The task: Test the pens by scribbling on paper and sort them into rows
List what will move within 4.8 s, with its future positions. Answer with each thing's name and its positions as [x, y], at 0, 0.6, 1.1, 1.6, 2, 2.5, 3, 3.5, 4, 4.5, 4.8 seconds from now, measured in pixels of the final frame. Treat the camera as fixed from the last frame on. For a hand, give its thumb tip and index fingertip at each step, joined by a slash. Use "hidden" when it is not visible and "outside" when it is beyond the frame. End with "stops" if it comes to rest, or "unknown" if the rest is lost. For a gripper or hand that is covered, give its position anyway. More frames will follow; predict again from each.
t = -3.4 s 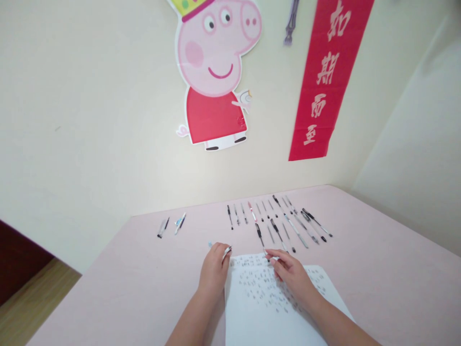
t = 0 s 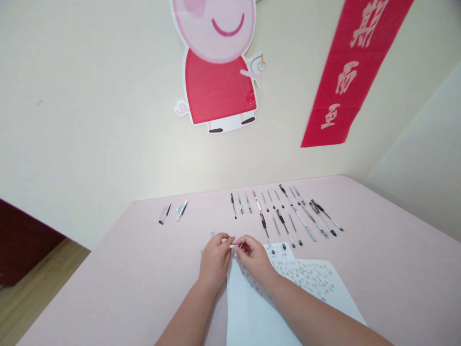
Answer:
right hand: [236, 248]/[234, 246] [235, 245]/[238, 254] [237, 250]/[235, 247] [236, 250]/[236, 247] [239, 241]/[240, 254] [237, 245]/[237, 253] [237, 244]/[239, 255] [237, 244]/[239, 256] [237, 244]/[239, 255] [237, 243]/[241, 258] [237, 249]/[236, 251]

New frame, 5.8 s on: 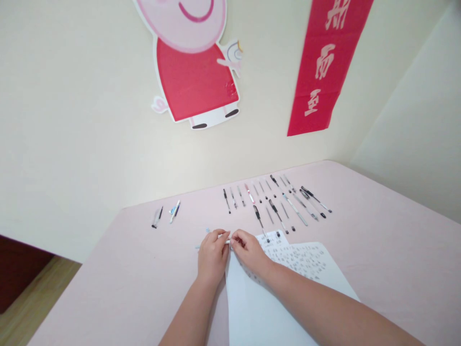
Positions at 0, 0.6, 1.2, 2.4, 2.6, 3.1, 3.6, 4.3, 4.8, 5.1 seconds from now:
white patterned pen: [226, 242] [233, 234] [228, 231] [250, 237] [254, 225] [250, 242] [246, 247] stops
left hand: [225, 242]/[231, 233] [229, 241]/[234, 235] [225, 238]/[229, 233] [224, 237]/[226, 230] [228, 244]/[231, 232] [229, 257]/[238, 239] stops
right hand: [232, 241]/[232, 246] [237, 228]/[239, 232] [237, 230]/[237, 226] [244, 230]/[243, 227] [239, 236]/[238, 246] [243, 259]/[237, 259] [241, 260]/[236, 263] stops

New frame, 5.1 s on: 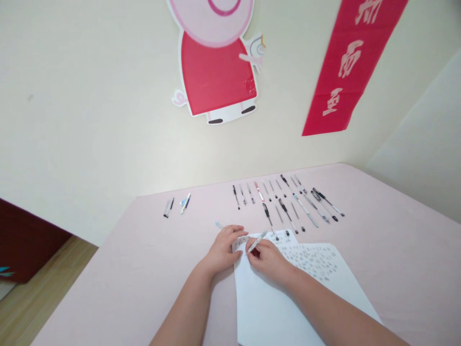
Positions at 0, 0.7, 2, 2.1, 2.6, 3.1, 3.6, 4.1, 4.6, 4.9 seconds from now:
white patterned pen: [257, 241] [260, 238] [263, 243] [263, 242] [270, 234] [269, 241] [268, 242] [264, 241] stops
translucent blue-gray pen cap: [219, 225] [219, 225] [218, 230] [217, 231] [229, 230] [236, 233] [238, 234] [238, 235] stops
left hand: [240, 251]/[249, 235] [232, 243]/[244, 233] [218, 231]/[221, 228] [218, 231]/[221, 229] [231, 232]/[231, 228] [236, 237]/[238, 233] [237, 238]/[241, 234] [242, 238]/[246, 235] stops
right hand: [252, 254]/[248, 257] [251, 251]/[248, 253] [250, 246]/[248, 254] [250, 243]/[248, 252] [256, 233]/[256, 235] [257, 236]/[250, 237] [256, 238]/[249, 240] [253, 239]/[252, 241] stops

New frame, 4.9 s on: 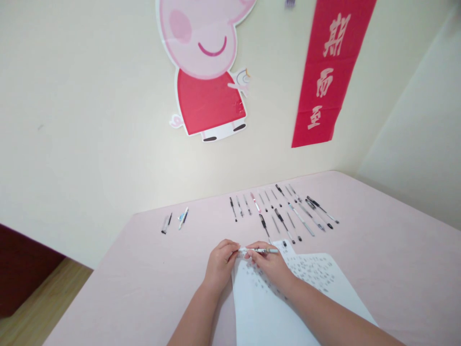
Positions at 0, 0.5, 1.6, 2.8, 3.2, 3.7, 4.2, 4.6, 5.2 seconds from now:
white patterned pen: [258, 251] [249, 248] [253, 234] [254, 229] [258, 232] stops
translucent blue-gray pen cap: [236, 251] [231, 244] hidden hidden [258, 248] stops
white pen barrel: [183, 219] [183, 219] [183, 219] [183, 219] [183, 219] [183, 219] [189, 215] [193, 212] [216, 223]
dark blue ink refill: [186, 217] [186, 217] [186, 217] [186, 217] [186, 217] [186, 217] [191, 215] [195, 214] [218, 223]
left hand: [236, 251]/[243, 250] [229, 247]/[234, 244] [222, 243]/[224, 233] [225, 245]/[228, 238] [225, 246]/[229, 239] [218, 241]/[222, 234] unknown
right hand: [248, 250]/[246, 253] [249, 252]/[247, 243] [250, 254]/[245, 252] [252, 255]/[244, 251] [248, 270]/[238, 269] stops

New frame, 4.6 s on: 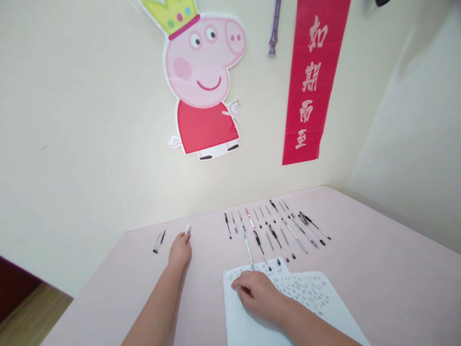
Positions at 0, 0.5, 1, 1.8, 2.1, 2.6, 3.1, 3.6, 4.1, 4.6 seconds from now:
white pen barrel: [187, 230] [210, 241] [211, 240] [218, 244] [227, 250] [225, 253] stops
dark blue ink refill: [189, 232] [212, 241] [216, 242] [227, 251] [235, 260] [244, 253] [252, 243] stops
light blue pen cap: hidden hidden hidden [218, 258] [225, 263] [222, 265] stops
left hand: [188, 239]/[192, 236] [206, 253]/[211, 253] [209, 251]/[211, 253] [217, 261]/[217, 259] [228, 267]/[223, 267] [220, 270]/[223, 270] [221, 270]/[222, 270] [220, 270]/[223, 269] [218, 266]/[220, 267] [219, 265]/[221, 268]
right hand: [243, 290]/[231, 291] [242, 290]/[231, 289] [242, 291]/[231, 289] [243, 280]/[231, 265] [243, 275]/[235, 253] [248, 267]/[242, 248] [255, 260]/[257, 236] stops

